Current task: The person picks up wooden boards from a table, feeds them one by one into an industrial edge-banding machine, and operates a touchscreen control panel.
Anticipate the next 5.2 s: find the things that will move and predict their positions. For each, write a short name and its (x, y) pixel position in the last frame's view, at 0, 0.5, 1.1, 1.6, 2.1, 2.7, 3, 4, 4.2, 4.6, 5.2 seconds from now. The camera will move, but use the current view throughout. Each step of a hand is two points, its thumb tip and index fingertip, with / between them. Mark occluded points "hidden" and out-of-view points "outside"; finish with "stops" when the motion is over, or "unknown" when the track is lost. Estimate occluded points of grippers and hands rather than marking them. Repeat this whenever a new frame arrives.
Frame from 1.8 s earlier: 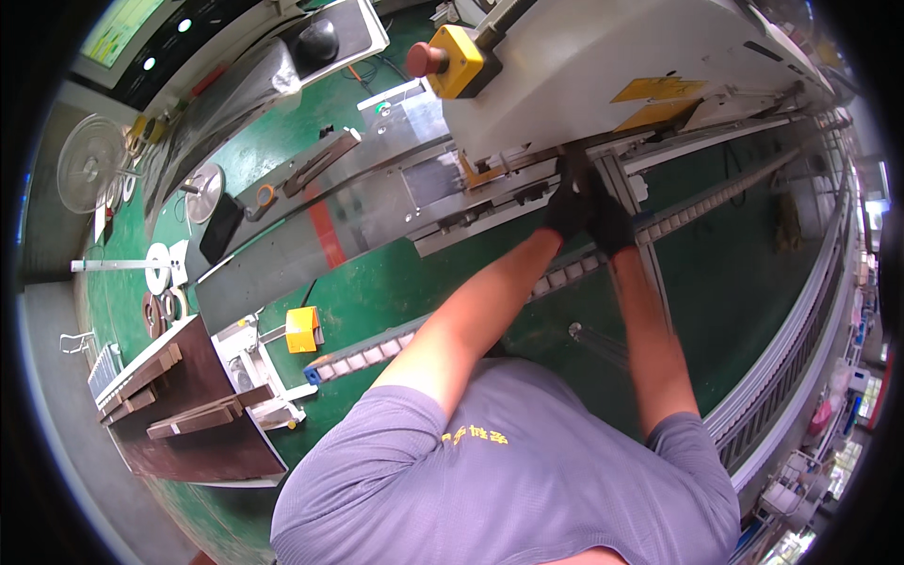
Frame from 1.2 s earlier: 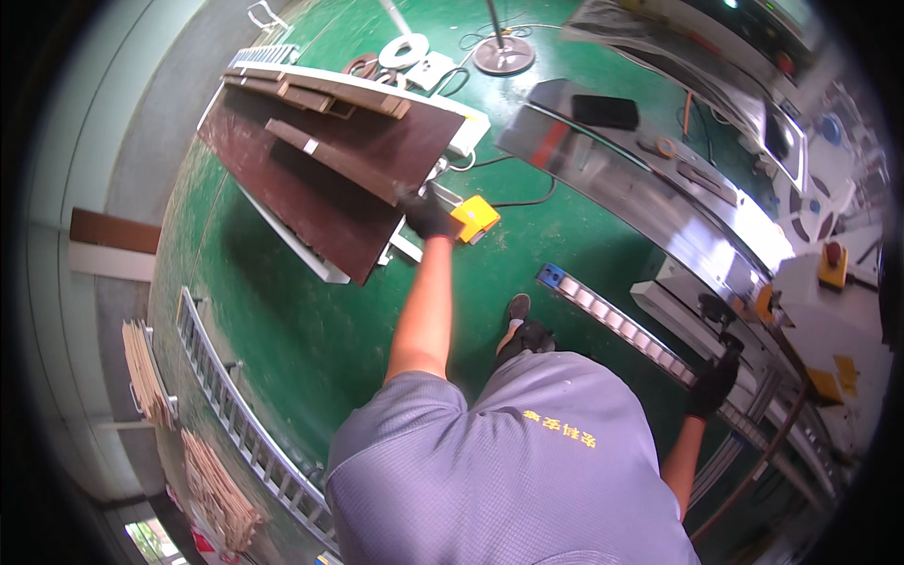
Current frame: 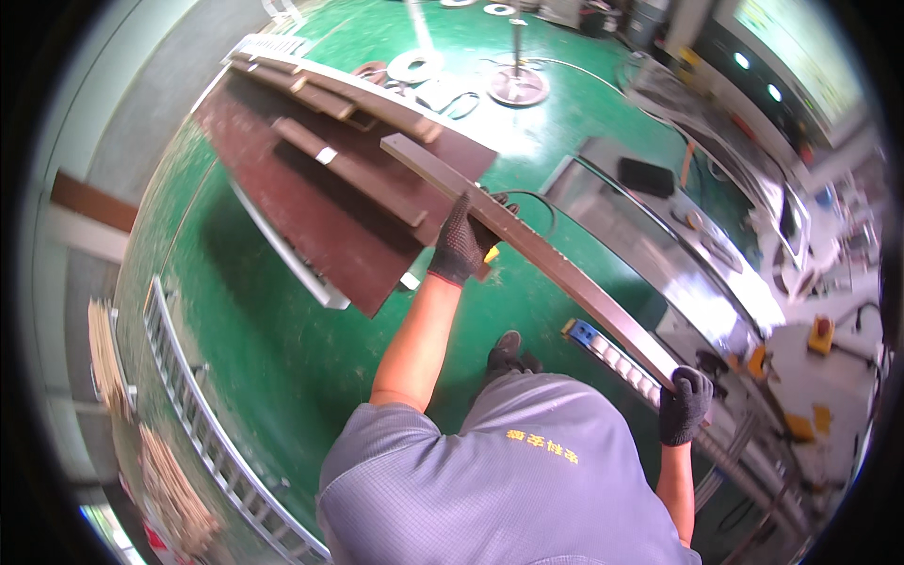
narrow brown wooden board: (548, 260) (712, 399) (716, 437) (701, 482) (690, 477) (738, 427) (755, 402) (766, 433) (759, 443) (784, 522) (784, 522)
left hand: (460, 195)/(488, 193) (689, 354)/(699, 356) (692, 352)/(679, 362) (692, 345)/(685, 345) (695, 341)/(684, 343) (698, 356)/(697, 329) (702, 372)/(709, 341) (734, 415)/(734, 402) (738, 420)/(745, 405) (496, 217)/(459, 204) (414, 213)/(388, 220)
right hand: (669, 382)/(676, 382) (617, 488)/(648, 475) (653, 434)/(681, 434) (658, 383)/(691, 391) outside (685, 368)/(710, 354) (688, 376)/(717, 363) (724, 415)/(745, 401) (734, 427)/(757, 415) (710, 402)/(730, 395) (601, 302)/(615, 277)

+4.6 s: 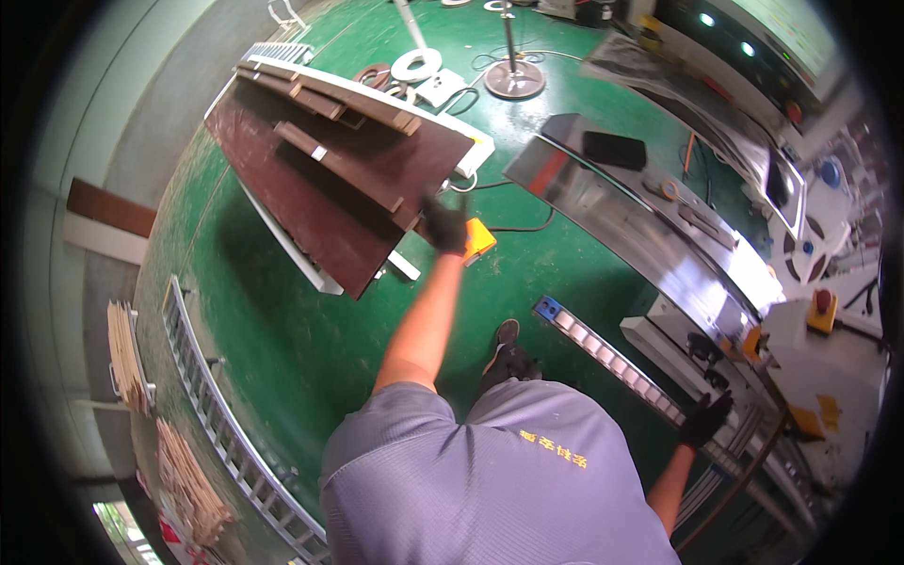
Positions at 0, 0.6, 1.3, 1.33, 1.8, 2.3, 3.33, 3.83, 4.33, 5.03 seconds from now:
narrow brown board with white label: (339, 167) (350, 167) (378, 123) (396, 131) (653, 343) (677, 394) (688, 409) (707, 447) (771, 535) (771, 535)
left hand: (472, 198)/(436, 187) (403, 200)/(381, 208) (495, 268)/(497, 246) (482, 251)/(488, 237) (653, 314)/(641, 327) (687, 364)/(701, 322) (701, 391)/(706, 370) (738, 428)/(736, 415) (630, 242)/(622, 227) (483, 272)/(494, 273)
right hand: (707, 395)/(729, 388) (575, 280)/(592, 255) (451, 217)/(466, 196) (460, 221)/(476, 196) (614, 437)/(623, 424) (622, 429)/(658, 434) (685, 400)/(700, 394) (718, 424)/(744, 412) (723, 428)/(748, 429) (482, 250)/(494, 226)

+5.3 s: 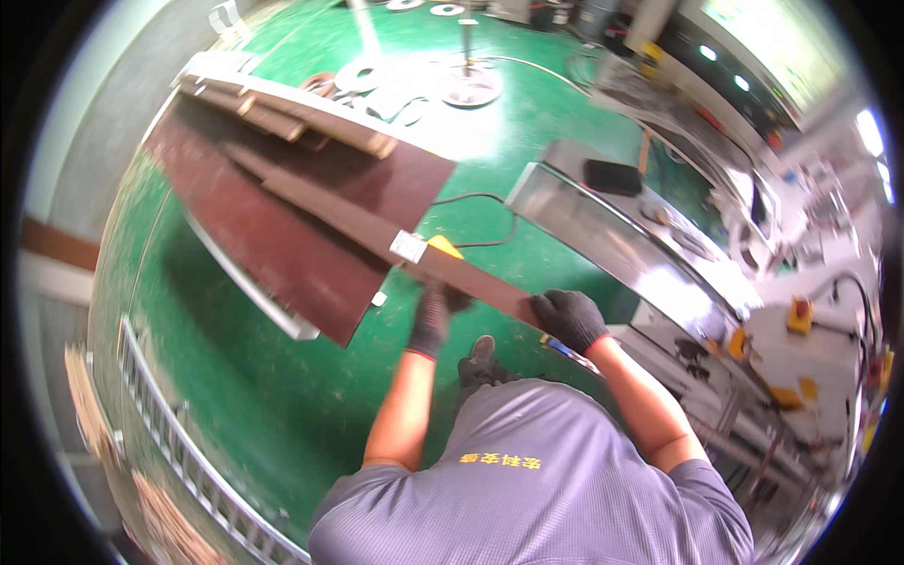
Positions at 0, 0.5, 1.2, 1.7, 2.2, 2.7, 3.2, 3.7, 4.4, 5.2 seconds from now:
narrow brown board with white label: (395, 243) (657, 353) (703, 399) (715, 397) (732, 417) (729, 442) (745, 455) stops
narrow brown board with white label: (318, 216) (318, 216) (318, 216) (318, 216) (318, 216) (318, 216) (334, 221) (356, 239) (625, 320) (691, 406)
left hand: (436, 269)/(460, 277) (645, 315)/(637, 332) (682, 376)/(690, 333) (689, 380)/(692, 340) (707, 401)/(709, 385) (722, 373)/(726, 366) (380, 254)/(374, 260) (472, 301)/(487, 297) (547, 198)/(559, 199) (676, 363)/(681, 325)
right hand: (542, 303)/(549, 308) (638, 422)/(648, 409) (661, 394)/(690, 382) (674, 389)/(690, 376) (696, 413)/(717, 393) (712, 416)/(730, 417) (623, 348)/(640, 325) (489, 306)/(492, 266) (625, 439)/(654, 399) (653, 396)/(682, 380)

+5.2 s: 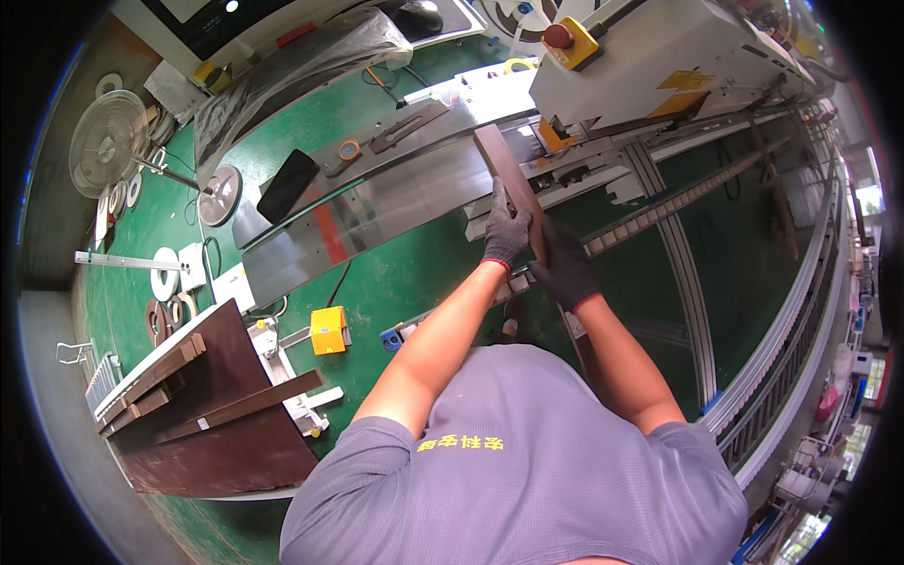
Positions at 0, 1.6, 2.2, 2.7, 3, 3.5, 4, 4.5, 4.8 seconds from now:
narrow brown board with white label: (551, 261) (635, 207) (814, 235) stops
narrow brown board with white label: (240, 408) (240, 408) (240, 408) (229, 407) (222, 431) (383, 352) (634, 357) (594, 357) (589, 337)
left hand: (526, 210)/(494, 178) (621, 186)/(612, 168) (386, 249)/(378, 243) (303, 362)/(306, 352) (311, 364)/(320, 343) (259, 299)/(269, 282) (503, 240)/(511, 239) (523, 236)/(509, 215) (518, 227)/(494, 193)
right hand: (536, 262)/(543, 221) (614, 204)/(617, 169) (603, 200)/(613, 176) (384, 311)/(364, 281) (342, 354)/(343, 333) (599, 265)/(599, 260) (621, 361)/(618, 357) (571, 359)/(577, 345) (531, 275)/(543, 241)

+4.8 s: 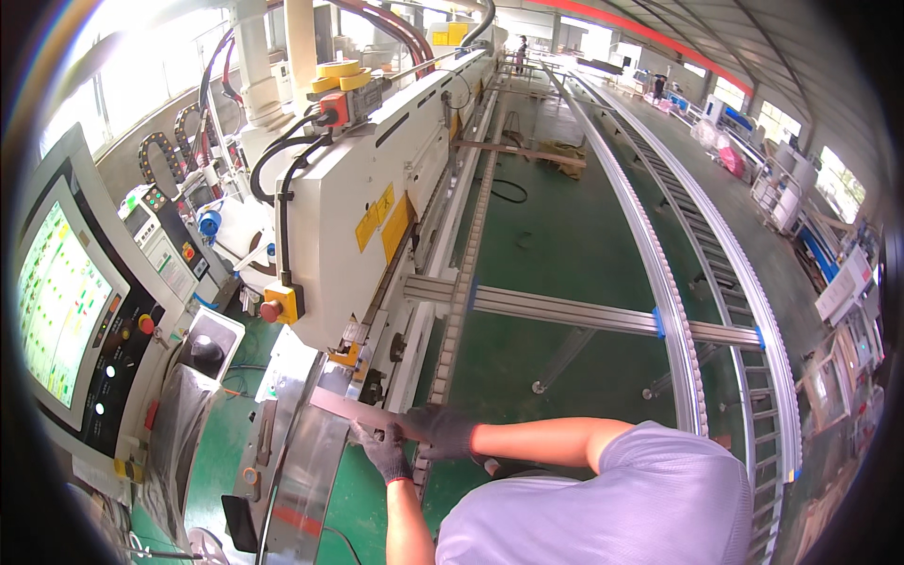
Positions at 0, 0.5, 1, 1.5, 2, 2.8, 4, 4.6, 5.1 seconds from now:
narrow brown board with white label: (487, 445) (414, 441) (380, 426) (370, 395) (386, 354) (455, 295) hidden hidden hidden
left hand: (392, 426)/(358, 419) (388, 414)/(355, 411) (398, 407)/(363, 406) (403, 391)/(368, 391) (409, 362)/(402, 364) (409, 331)/(391, 325) unknown
right hand: (425, 447)/(407, 422) (390, 432)/(393, 424) (400, 416)/(380, 393) (404, 396)/(389, 379) (418, 368)/(411, 360) (429, 304)/(418, 286) outside unknown

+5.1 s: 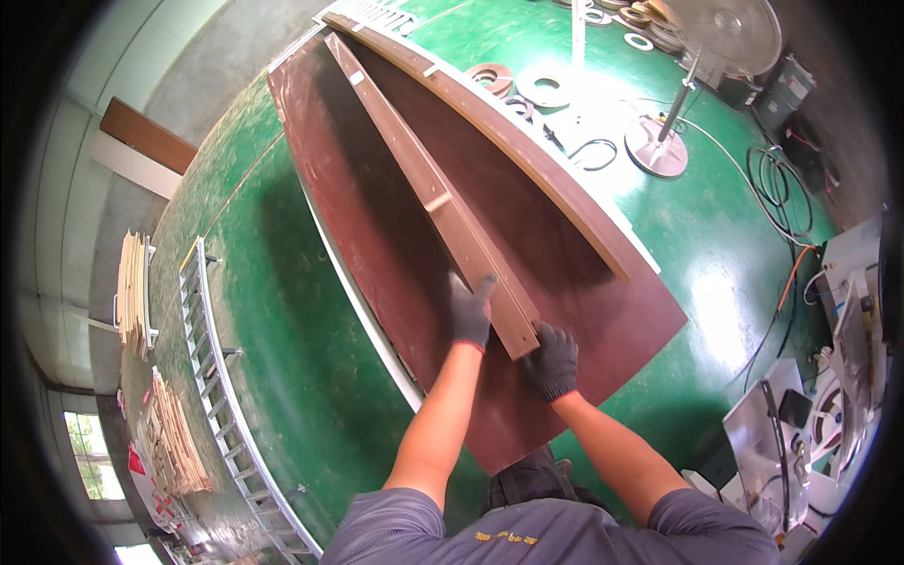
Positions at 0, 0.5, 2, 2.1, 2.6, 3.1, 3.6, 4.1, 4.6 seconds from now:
stack of brown wooden boards: (435, 198) (494, 305) (534, 364) stops
left hand: (489, 276)/(467, 261) (577, 427)/(559, 407) (693, 551)/(694, 550) (702, 549)/(699, 550) (730, 530)/(754, 500) (730, 542)/(749, 512) (731, 541)/(751, 512) (732, 546)/(751, 518) (738, 558)/(750, 539)
right hand: (526, 352)/(539, 323) (603, 484)/(632, 462) outside outside outside (715, 548)/(732, 545) (717, 548)/(738, 542) (716, 551)/(732, 547) (712, 560)/(727, 555)

